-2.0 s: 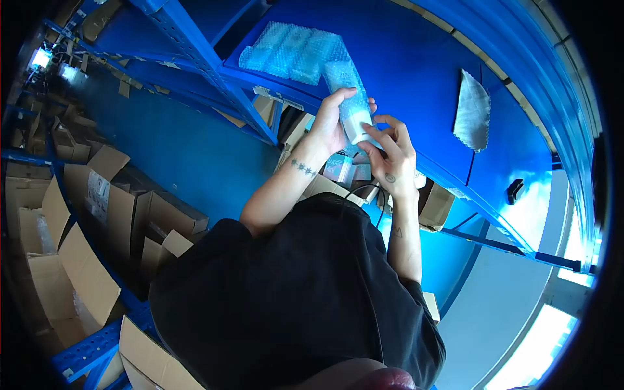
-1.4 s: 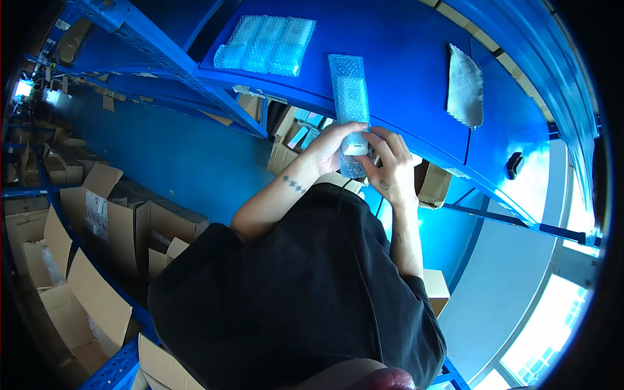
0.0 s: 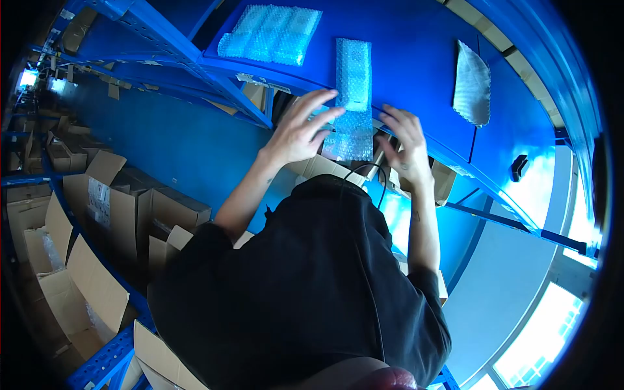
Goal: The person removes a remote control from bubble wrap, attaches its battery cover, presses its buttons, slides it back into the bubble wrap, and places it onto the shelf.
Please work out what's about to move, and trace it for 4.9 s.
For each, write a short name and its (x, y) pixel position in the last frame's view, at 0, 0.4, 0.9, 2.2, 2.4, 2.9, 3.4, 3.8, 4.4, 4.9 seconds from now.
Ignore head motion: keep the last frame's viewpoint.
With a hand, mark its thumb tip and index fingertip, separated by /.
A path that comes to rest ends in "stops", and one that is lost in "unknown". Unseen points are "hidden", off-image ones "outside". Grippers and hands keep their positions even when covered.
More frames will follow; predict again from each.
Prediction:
bubble wrap sleeve: (353, 94) (354, 83) (351, 73) (336, 59) (335, 60) (333, 58) (332, 64) (331, 52) (343, 49) (429, 61)
white remote control: (356, 80) (356, 80) (350, 71) (333, 60) (332, 60) (330, 58) (330, 64) (329, 52) (342, 49) (429, 61)
left hand: (323, 123)/(332, 107) (339, 123)/(343, 114) (344, 92)/(341, 93) (327, 108)/(341, 94) (304, 116)/(315, 103) (268, 162)/(273, 159) (266, 182)/(267, 182) (260, 185)/(262, 185) (312, 148)/(317, 147) (349, 133)/(360, 130)
right hand: (386, 136)/(383, 116) (364, 128)/(364, 121) (374, 89)/(376, 95) (348, 86)/(352, 79) (345, 81)/(351, 72) (339, 82)/(352, 66) (337, 88)/(361, 68) (332, 70)/(356, 54) (341, 63)/(371, 53) (417, 69)/(440, 70)

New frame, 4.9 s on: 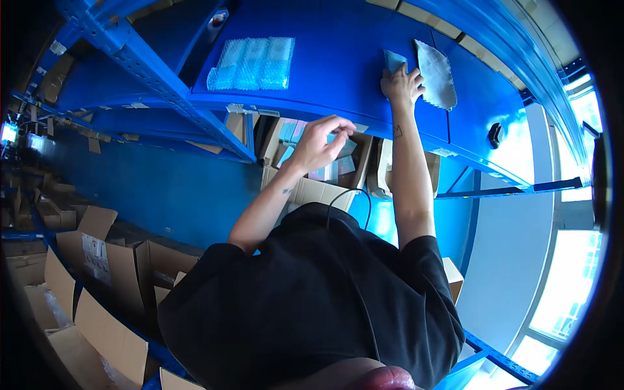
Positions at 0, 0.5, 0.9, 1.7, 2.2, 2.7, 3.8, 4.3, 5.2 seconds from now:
bubble wrap sleeve: (394, 63) (406, 73) (407, 75) (409, 63) (409, 65) (412, 73) stops
white remote control: (394, 63) (406, 73) (407, 75) (412, 63) (412, 66) (416, 74) hidden hidden hidden
bubble wrap sleeve: (278, 63) (278, 63) (278, 63) (278, 63) (278, 63) (278, 63) (278, 63) (277, 65) (318, 149)
white remote control: hidden hidden hidden hidden hidden hidden hidden (274, 65) (319, 138)
left hand: (342, 138)/(351, 133) (395, 95)/(391, 87) (397, 76)/(389, 63) (407, 74)/(397, 74) (405, 62)/(406, 71) (405, 72)/(395, 76) (268, 156)/(271, 154) (242, 166)/(252, 167) (301, 137)/(329, 136)
right hand: (384, 73)/(405, 70) (420, 68)/(422, 62) (417, 87)/(421, 80) (416, 80)/(421, 76) (423, 79)/(425, 77) (420, 87)/(421, 82) (295, 75)/(307, 71) (283, 73)/(290, 79) (321, 172)/(322, 170)

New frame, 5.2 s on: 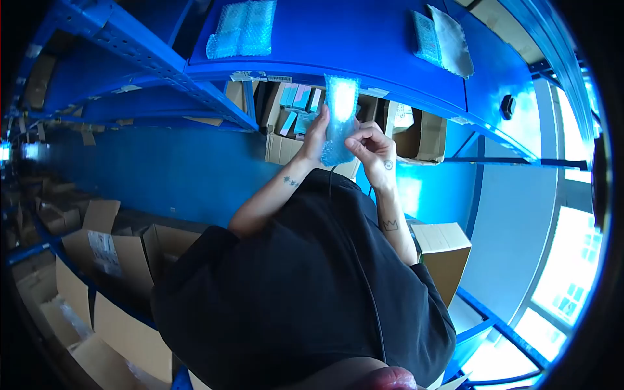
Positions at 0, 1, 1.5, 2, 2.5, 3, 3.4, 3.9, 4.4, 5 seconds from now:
bubble wrap sleeve: (339, 117) (348, 71) (338, 80) (345, 82) (338, 43) (341, 24) (344, 32) stops
white remote control: (341, 105) (343, 60) (332, 75) (342, 81) (399, 98) (438, 116) (347, 84) (334, 105) (341, 106) (345, 107)
white battery cover: hidden hidden hidden hidden hidden hidden (348, 117) (334, 136) (338, 134) (343, 137)
left hand: (321, 104)/(349, 102) (303, 38)/(341, 28) (296, 64)/(331, 45) (307, 60)/(337, 48) (311, 20)/(333, 13) outside (327, 72)/(356, 64) (317, 93)/(336, 90) (326, 93)/(343, 93) (326, 96)/(345, 88)
right hand: (346, 142)/(346, 140) (388, 135)/(385, 123) (367, 117)/(371, 107) (368, 112)/(375, 103) (424, 129)/(427, 111) (467, 158)/(467, 135) (359, 141)/(360, 123) (347, 147)/(344, 133) (352, 149)/(346, 133) (359, 155)/(352, 142)

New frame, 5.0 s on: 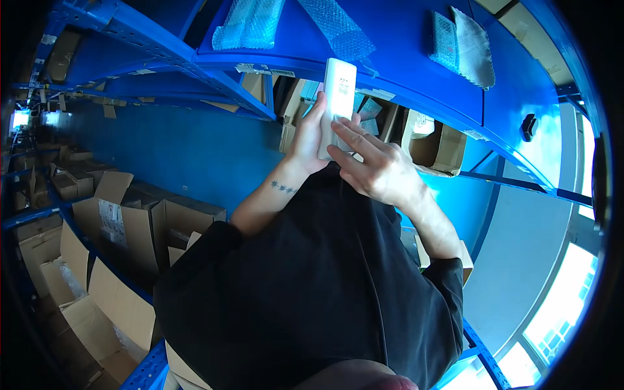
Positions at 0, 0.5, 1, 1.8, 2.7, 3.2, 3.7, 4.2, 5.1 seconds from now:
white remote control: (337, 107) (352, 115) (346, 109) (326, 108) (316, 103) (323, 100) (327, 101) (340, 104) (314, 105)
white battery cover: (331, 139) (402, 133) hidden hidden hidden hidden hidden (439, 175) (395, 138)
left hand: (319, 94)/(344, 88) (341, 116)/(359, 95) (341, 138)/(352, 95) (323, 133)/(329, 92) (319, 130)/(317, 87) (326, 126)/(327, 83) (330, 124)/(331, 86) (343, 126)/(339, 80) (318, 127)/(306, 79)
right hand: (345, 160)/(338, 146) (413, 142)/(412, 138) (392, 202)/(392, 201) (398, 195)/(398, 191) (392, 191)/(393, 186) (391, 194)/(393, 189) (397, 195)/(396, 191) (443, 180)/(451, 174) (404, 144)/(409, 132)

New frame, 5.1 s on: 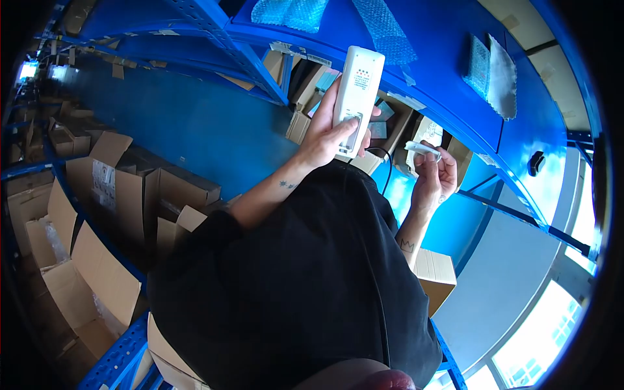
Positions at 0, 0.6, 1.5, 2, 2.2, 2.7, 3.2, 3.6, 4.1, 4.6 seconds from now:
white remote control: (356, 100) (360, 97) (374, 105) (378, 104) (381, 105) (376, 104) (379, 114) (382, 118) (369, 125) (370, 130)
white battery cover: (422, 149) (368, 139) (370, 137) (375, 138) (379, 140) (370, 141) (371, 148) hidden hidden hidden
left hand: (356, 123)/(352, 72) (357, 136)/(354, 70) (364, 147)/(372, 79) (366, 144)/(373, 77) (372, 147)/(378, 78) (369, 152)/(378, 82) (373, 160)/(388, 96) (376, 136)/(380, 97) (369, 130)/(377, 107) (367, 133)/(377, 109)
right hand: (430, 156)/(437, 146) (364, 160)/(368, 160) (355, 161)/(361, 148) (365, 161)/(370, 144) (364, 166)/(369, 153) (367, 156)/(404, 113) (364, 166)/(395, 120) (361, 161)/(386, 126) (366, 163)/(371, 137) (358, 165)/(363, 140)

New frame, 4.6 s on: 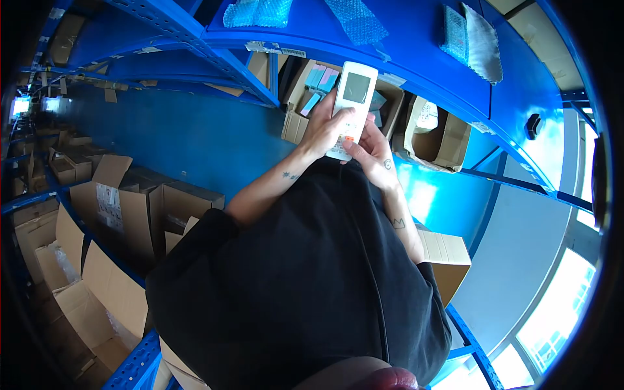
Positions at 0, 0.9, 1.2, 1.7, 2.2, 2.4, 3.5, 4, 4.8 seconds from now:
bubble wrap sleeve: (356, 18) (356, 18) (356, 18) (356, 18) (356, 18) (356, 18) (356, 18) outside outside
white remote control: (351, 110) (383, 127) (385, 113) (383, 99) (392, 102) (382, 104) (403, 116) (426, 129) (427, 138)
left hand: (348, 114)/(355, 89) (376, 136)/(396, 105) (374, 127)/(389, 95) (375, 118)/(390, 86) (381, 118)/(396, 91) (368, 121)/(382, 98) outside outside outside
right hand: (344, 147)/(346, 121) (381, 136)/(384, 116) (382, 128)/(380, 104) (380, 116)/(379, 92) (387, 119)/(385, 97) (380, 122)/(374, 100) (403, 131)/(393, 115) (421, 142)/(416, 123) (435, 156)/(417, 133)

